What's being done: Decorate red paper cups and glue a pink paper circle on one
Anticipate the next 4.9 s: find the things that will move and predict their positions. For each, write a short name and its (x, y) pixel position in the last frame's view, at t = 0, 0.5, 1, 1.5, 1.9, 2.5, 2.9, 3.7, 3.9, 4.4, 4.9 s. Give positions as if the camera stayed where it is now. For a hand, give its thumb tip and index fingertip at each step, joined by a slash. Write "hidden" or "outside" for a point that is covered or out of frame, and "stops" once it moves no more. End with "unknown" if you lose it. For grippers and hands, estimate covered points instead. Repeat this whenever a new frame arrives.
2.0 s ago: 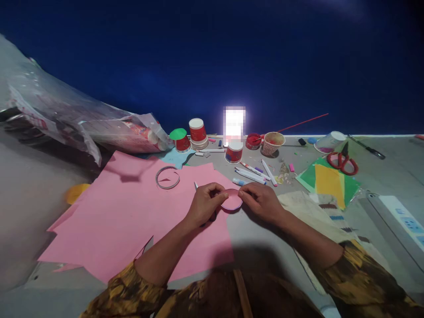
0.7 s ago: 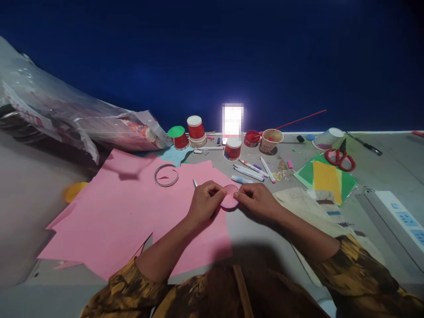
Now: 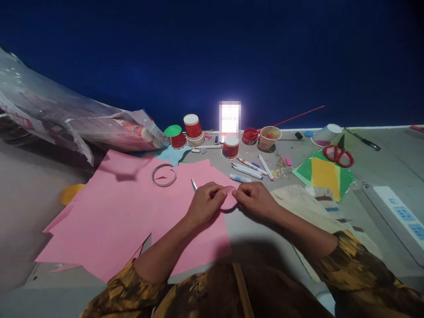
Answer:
left hand: (226, 191)/(227, 197) (213, 193)/(222, 189) (218, 196)/(223, 197) (226, 198)/(231, 194) (227, 198)/(230, 195) (226, 200)/(231, 199) (227, 200)/(233, 200) (227, 201)/(231, 199) (228, 202)/(231, 199) (229, 199)/(233, 196) (227, 198)/(230, 195)
right hand: (232, 191)/(241, 205) (236, 190)/(233, 192) (237, 192)/(232, 192) (238, 193)/(232, 193) (239, 194)/(232, 191) (240, 202)/(236, 201) stops

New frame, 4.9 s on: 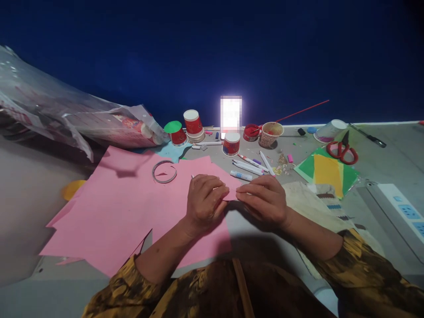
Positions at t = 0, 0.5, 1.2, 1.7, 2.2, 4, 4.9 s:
pink paper circle: (232, 193) (235, 192) (238, 193) (218, 185) (210, 180) (224, 187) (228, 187)
white and blue glue tube: (241, 176) (241, 176) (241, 176) (239, 176) (234, 177) (232, 184) (236, 182)
left hand: (227, 195)/(231, 192) (229, 194)/(233, 194) (236, 205)/(229, 171) (218, 181)/(225, 171) (194, 166)/(215, 166) (228, 186)/(229, 174) (230, 187)/(231, 174)
right hand: (240, 198)/(234, 197) (238, 192)/(236, 193) (245, 187)/(240, 186) (241, 177)/(240, 173) (233, 183)/(234, 179) (229, 187)/(232, 186) (231, 184)/(232, 181)

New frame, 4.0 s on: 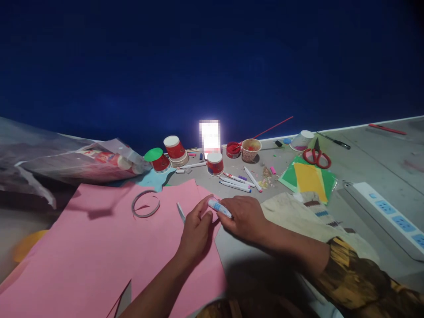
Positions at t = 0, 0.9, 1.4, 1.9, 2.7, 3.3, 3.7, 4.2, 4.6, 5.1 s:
pink paper circle: (213, 213) (216, 213) (217, 208) (216, 210) (215, 212) (215, 207) (216, 211) (218, 206) (217, 205) (218, 209)
left hand: (216, 211)/(216, 197) (218, 212)/(218, 197) (212, 203)/(211, 205) (211, 208)/(210, 211) (209, 204)/(212, 211) (207, 204)/(211, 205) (208, 206)/(211, 213) (210, 207)/(212, 214) (210, 212)/(211, 218) (210, 212)/(210, 219)
right hand: (218, 211)/(221, 209) (219, 208)/(220, 204) (218, 210)/(216, 201) (221, 208)/(218, 200) (220, 212)/(217, 203) (221, 211)/(219, 203) (222, 214)/(219, 206) stops

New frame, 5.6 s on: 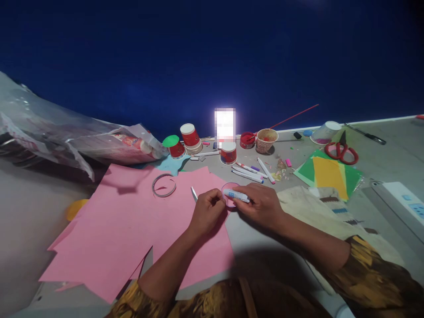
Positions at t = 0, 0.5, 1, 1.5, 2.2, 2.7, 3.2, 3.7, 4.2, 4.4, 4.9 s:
pink paper circle: (231, 195) (230, 190) (230, 191) (229, 193) (229, 190) (227, 192) (226, 196) (227, 198) (227, 198) (228, 196) (223, 193)
white and blue glue tube: (237, 195) (237, 195) (235, 193) (234, 194) (236, 190) (235, 193) (234, 196) (234, 197) (229, 201) (231, 197) (241, 180)
right hand: (233, 195)/(231, 193) (234, 195)/(231, 193) (233, 193)/(230, 191) (232, 194)/(229, 191) (233, 190)/(230, 187) (232, 193)/(228, 190) (231, 196)/(228, 194) (231, 197)/(227, 191) (230, 200)/(227, 194) (230, 197)/(228, 191) (245, 179)/(240, 178)

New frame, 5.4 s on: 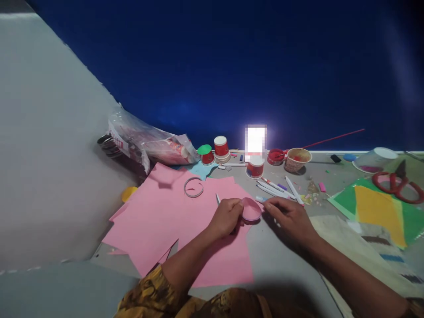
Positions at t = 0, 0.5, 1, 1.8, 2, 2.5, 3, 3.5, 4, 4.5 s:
white and blue glue tube: (264, 201) (266, 201) (266, 201) (266, 201) (266, 203) (280, 196) (271, 181) (265, 187) (269, 184) (269, 187)
red patterned paper cup: (255, 167) (255, 167) (254, 165) (223, 171) (225, 185) (230, 197) (231, 203) (242, 218) (235, 209) (232, 203)
left hand: (246, 205)/(241, 216) (246, 199)/(245, 207) (259, 172)/(251, 156) (221, 171)/(211, 178) (216, 180)/(227, 182) (233, 201)/(230, 185) (232, 205)/(232, 190) (247, 229)/(247, 207) (234, 212)/(234, 193) (233, 204)/(231, 191)
right hand: (267, 204)/(265, 211) (275, 195)/(274, 203) (270, 207)/(273, 205) (278, 194)/(282, 199) (268, 205)/(272, 205) (272, 197)/(272, 196) (261, 184)/(262, 182) (255, 190)/(256, 190) (259, 181)/(261, 186) (258, 188)/(260, 189)

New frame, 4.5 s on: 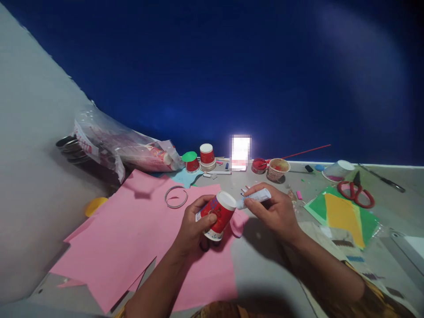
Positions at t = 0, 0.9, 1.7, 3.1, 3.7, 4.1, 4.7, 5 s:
red patterned paper cup: (217, 216) (225, 222) (223, 220) (231, 241) (222, 221) (219, 216) (232, 229) (229, 227)
left hand: (218, 217)/(217, 201) (233, 226)/(227, 211) (227, 214)/(224, 210) (228, 240)/(234, 221) (220, 224)/(217, 205) (224, 216)/(218, 201) (238, 237)/(235, 217) (232, 234)/(228, 213)
right hand: (243, 199)/(245, 200) (242, 202)/(239, 200) (246, 208)/(243, 202) (246, 204)/(247, 202) (247, 193)/(251, 200) (243, 197)/(248, 203) (245, 199)/(250, 201) (244, 193)/(250, 199)

